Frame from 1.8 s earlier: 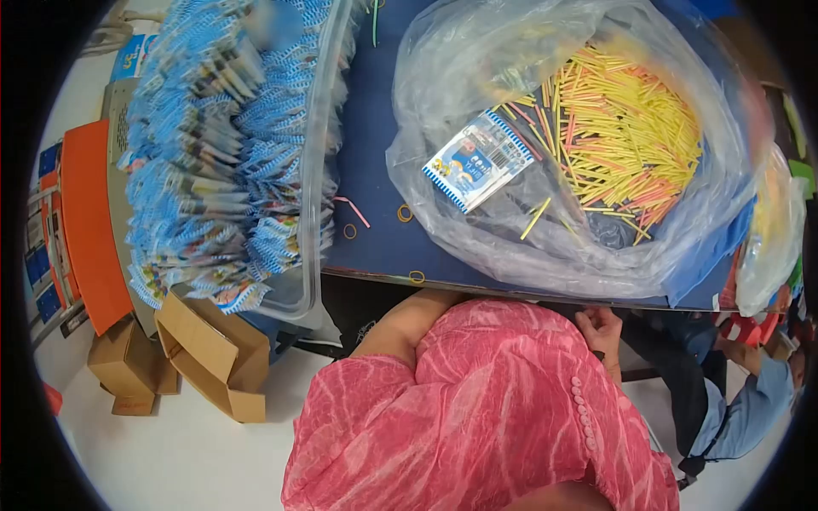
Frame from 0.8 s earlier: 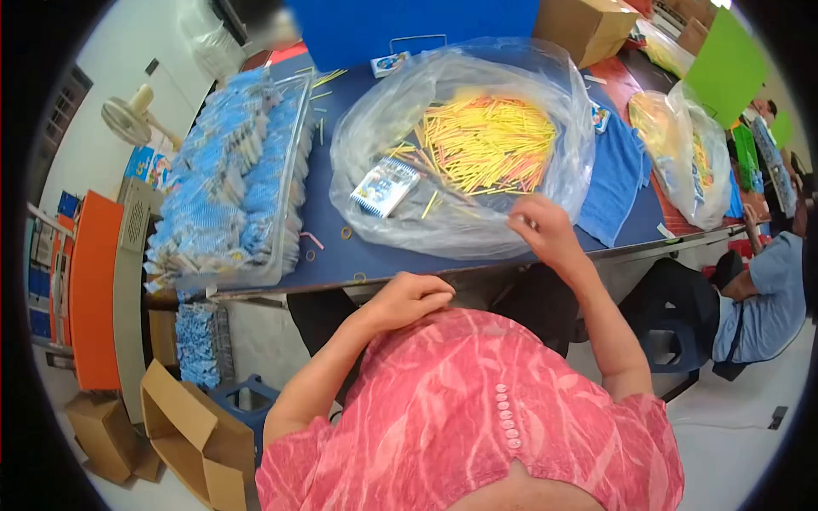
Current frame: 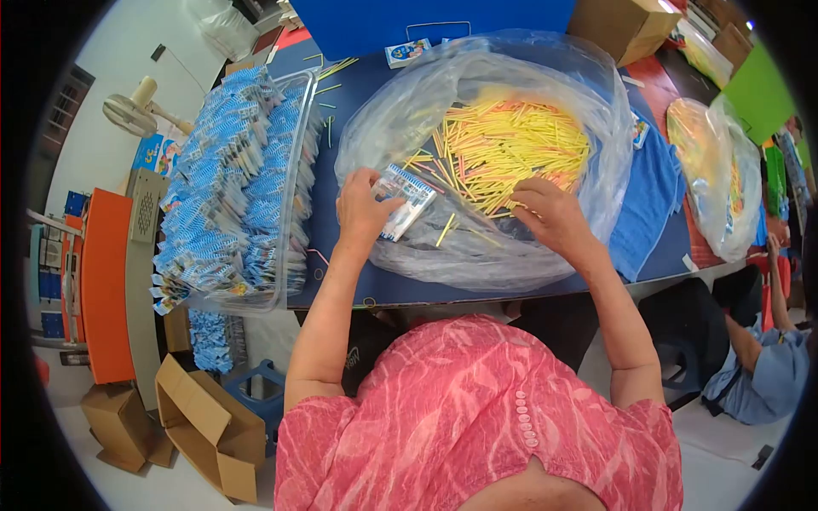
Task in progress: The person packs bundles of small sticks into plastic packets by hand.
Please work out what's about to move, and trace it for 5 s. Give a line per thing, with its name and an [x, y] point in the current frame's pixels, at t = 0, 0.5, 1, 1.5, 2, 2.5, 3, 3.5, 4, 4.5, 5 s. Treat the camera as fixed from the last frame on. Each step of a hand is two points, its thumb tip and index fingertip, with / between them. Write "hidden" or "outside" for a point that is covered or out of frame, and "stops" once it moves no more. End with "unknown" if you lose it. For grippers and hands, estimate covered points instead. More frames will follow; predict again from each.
bundle of yellow sticks: hidden hidden hidden hidden [520, 161] [524, 148] [493, 158] [502, 195] [509, 194] [499, 187] [516, 213]
left hand: [398, 198]/[377, 179] [383, 185]/[373, 176] [399, 183]/[387, 165] [454, 178]/[451, 172] [466, 183]/[462, 174] [535, 171]/[537, 169] [506, 157]/[511, 170] [514, 183]/[521, 191] [514, 189]/[520, 193] [513, 200]/[519, 191] [479, 218]/[472, 186]
right hand: [521, 212]/[517, 199] [508, 194]/[505, 183] [513, 177]/[513, 176] [517, 176]/[520, 168] [529, 165]/[534, 163] [521, 161]/[524, 163] [525, 155]/[513, 142] [516, 160]/[505, 134] [499, 175]/[498, 143] [491, 184]/[496, 158] [518, 192]/[529, 200]

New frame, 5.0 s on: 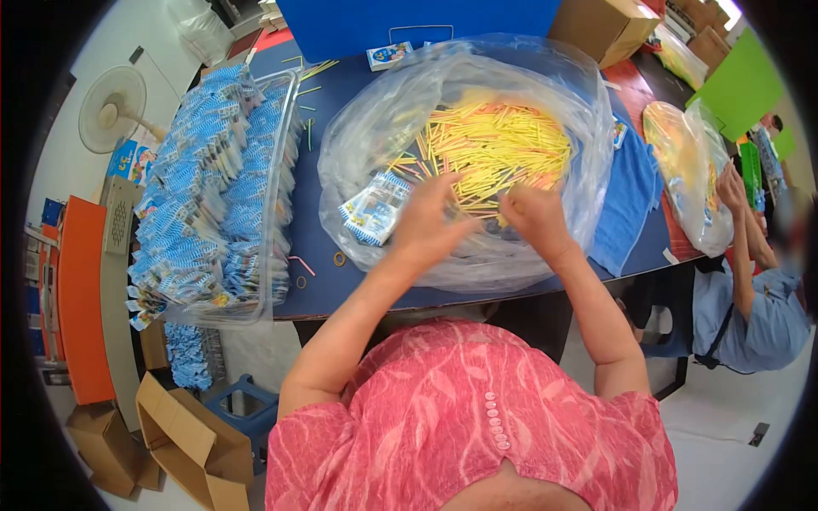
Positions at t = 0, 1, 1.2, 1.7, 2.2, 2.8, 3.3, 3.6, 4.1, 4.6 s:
bundle of yellow sticks: [506, 213] [481, 240] [480, 241] [499, 235] [489, 217] [504, 209] [522, 211] [518, 213] [510, 206] [510, 213]
clear packet with blue striped edges: hidden hidden hidden [384, 206] [423, 205] [463, 224] [464, 227] [473, 226] [473, 230] [476, 234]
left hand: [470, 218]/[462, 187] [453, 233]/[444, 235] [468, 250]/[462, 251] [371, 206]/[355, 192] [411, 201]/[413, 210] [462, 231]/[466, 226] [461, 229]/[464, 220] [461, 231]/[464, 223] [464, 239]/[466, 233] [467, 242]/[470, 238]
right hand: [507, 192]/[518, 200] [470, 224]/[480, 230] [467, 224]/[476, 232] [491, 220]/[504, 222] [477, 195]/[489, 204] [486, 183]/[498, 197] [506, 186]/[515, 201] [500, 185]/[511, 201] [494, 180]/[506, 192] [495, 190]/[506, 199]

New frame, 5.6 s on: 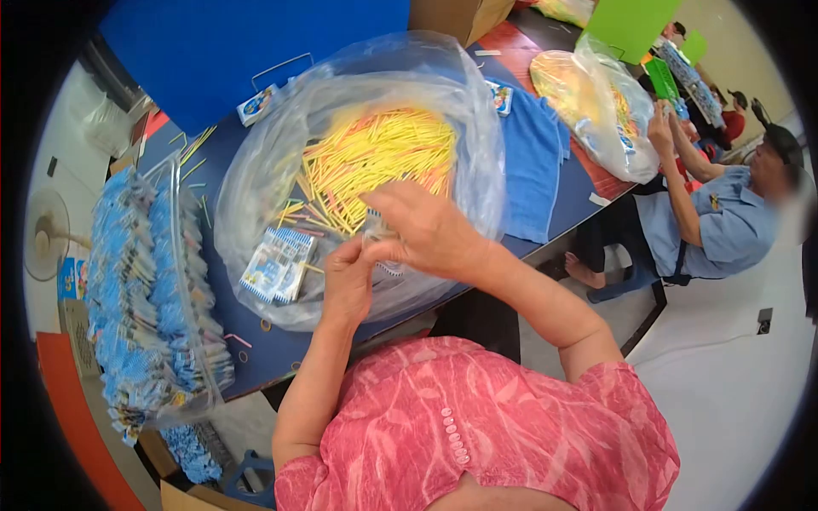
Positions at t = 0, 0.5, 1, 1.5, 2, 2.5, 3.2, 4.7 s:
clear packet with blue striped edges: [382, 239] [414, 217] [506, 108] stops
clear packet with blue striped edges: hidden hidden hidden hidden hidden [284, 258] [270, 252] [355, 244]
small bundle of yellow and orange sticks: hidden hidden hidden hidden hidden hidden [387, 171] [401, 224]
left hand: [376, 236]/[387, 232] [400, 222]/[414, 218] [405, 252]/[402, 241] [408, 263]/[403, 247] [324, 264]/[319, 254] [273, 267]/[256, 252] [269, 253]/[261, 246] [343, 238]/[348, 238]
right hand: [373, 238]/[373, 193] [424, 227]/[415, 193] [511, 106]/[515, 94] [506, 120]/[516, 107] [419, 125]/[417, 126] [419, 122]/[419, 122] [378, 184]/[382, 183] [384, 211]/[398, 210]

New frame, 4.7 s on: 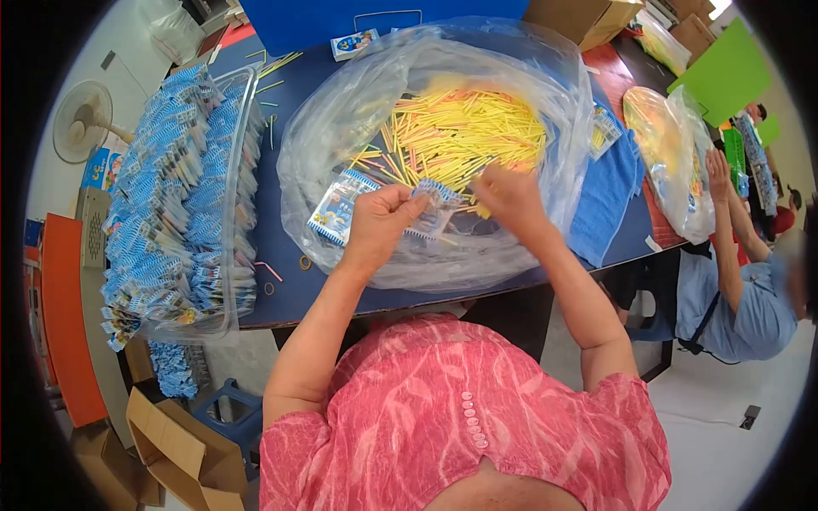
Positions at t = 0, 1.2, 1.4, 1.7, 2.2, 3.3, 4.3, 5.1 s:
clear packet with blue striped edges: [431, 210] [504, 201] [638, 146] [610, 146] stops
small bundle of yellow and orange sticks: [479, 204] [510, 207] [635, 148] [608, 149] stops
bundle of yellow sticks: hidden hidden hidden hidden hidden [455, 150] [425, 184] [448, 219]
left hand: [426, 200]/[428, 202] [469, 208]/[473, 200] [416, 194]/[413, 177] [350, 202]/[343, 176] [366, 197]/[358, 175] [478, 166]/[479, 174] [443, 165]/[459, 175] [463, 189]/[471, 183]
right hand: [470, 186]/[483, 190] [537, 199]/[541, 176] [650, 144]/[652, 134] [622, 115]/[625, 106] [503, 147]/[504, 147] [478, 158]/[475, 148] [468, 187]/[469, 184] [452, 238]/[429, 186]

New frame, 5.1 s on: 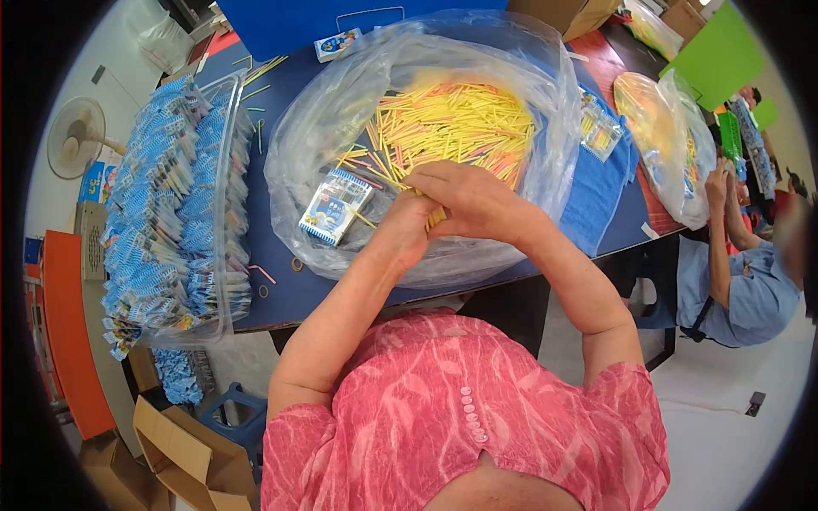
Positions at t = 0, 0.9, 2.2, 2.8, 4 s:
bundle of yellow sticks: [433, 215] [461, 204] [462, 195] [479, 199] [473, 200]
clear packet with blue striped edges: hidden [341, 203] [403, 196] [421, 209] [434, 220]
left hand: [447, 184]/[456, 177] [331, 203]/[311, 195] [399, 192]/[404, 192] [412, 204]/[414, 197] [426, 224]/[425, 225]
right hand: [438, 233]/[411, 182] [453, 188]/[472, 196] [442, 160]/[459, 180] [459, 163]/[478, 185] [452, 164]/[474, 188]

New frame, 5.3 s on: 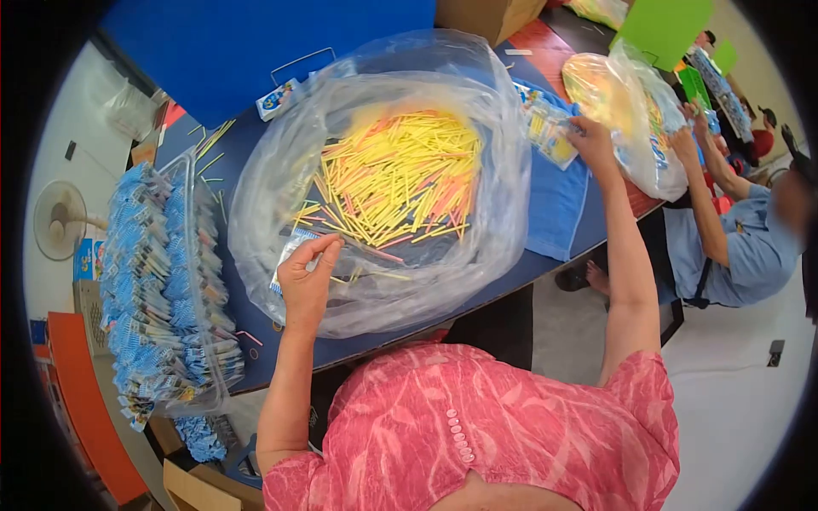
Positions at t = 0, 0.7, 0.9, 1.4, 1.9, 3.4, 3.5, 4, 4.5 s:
bundle of yellow sticks: hidden hidden [416, 139] [383, 177] [353, 184] [365, 223] [362, 218] [365, 227] [372, 239]
left hand: [335, 246]/[336, 236] [347, 238]/[348, 229] [366, 210]/[363, 202] [397, 168]/[408, 171] [372, 175]/[380, 189] [357, 179]/[370, 192] [342, 179]/[359, 189] [333, 189]/[354, 195] [360, 197]/[390, 196]
right hand: [567, 129]/[567, 123] [421, 157]/[420, 156] [424, 149]/[430, 147] [395, 206]/[402, 181] [392, 181]/[381, 165] [367, 230]/[349, 180] [368, 235]/[358, 189] [383, 254]/[399, 255] [387, 237]/[387, 205]

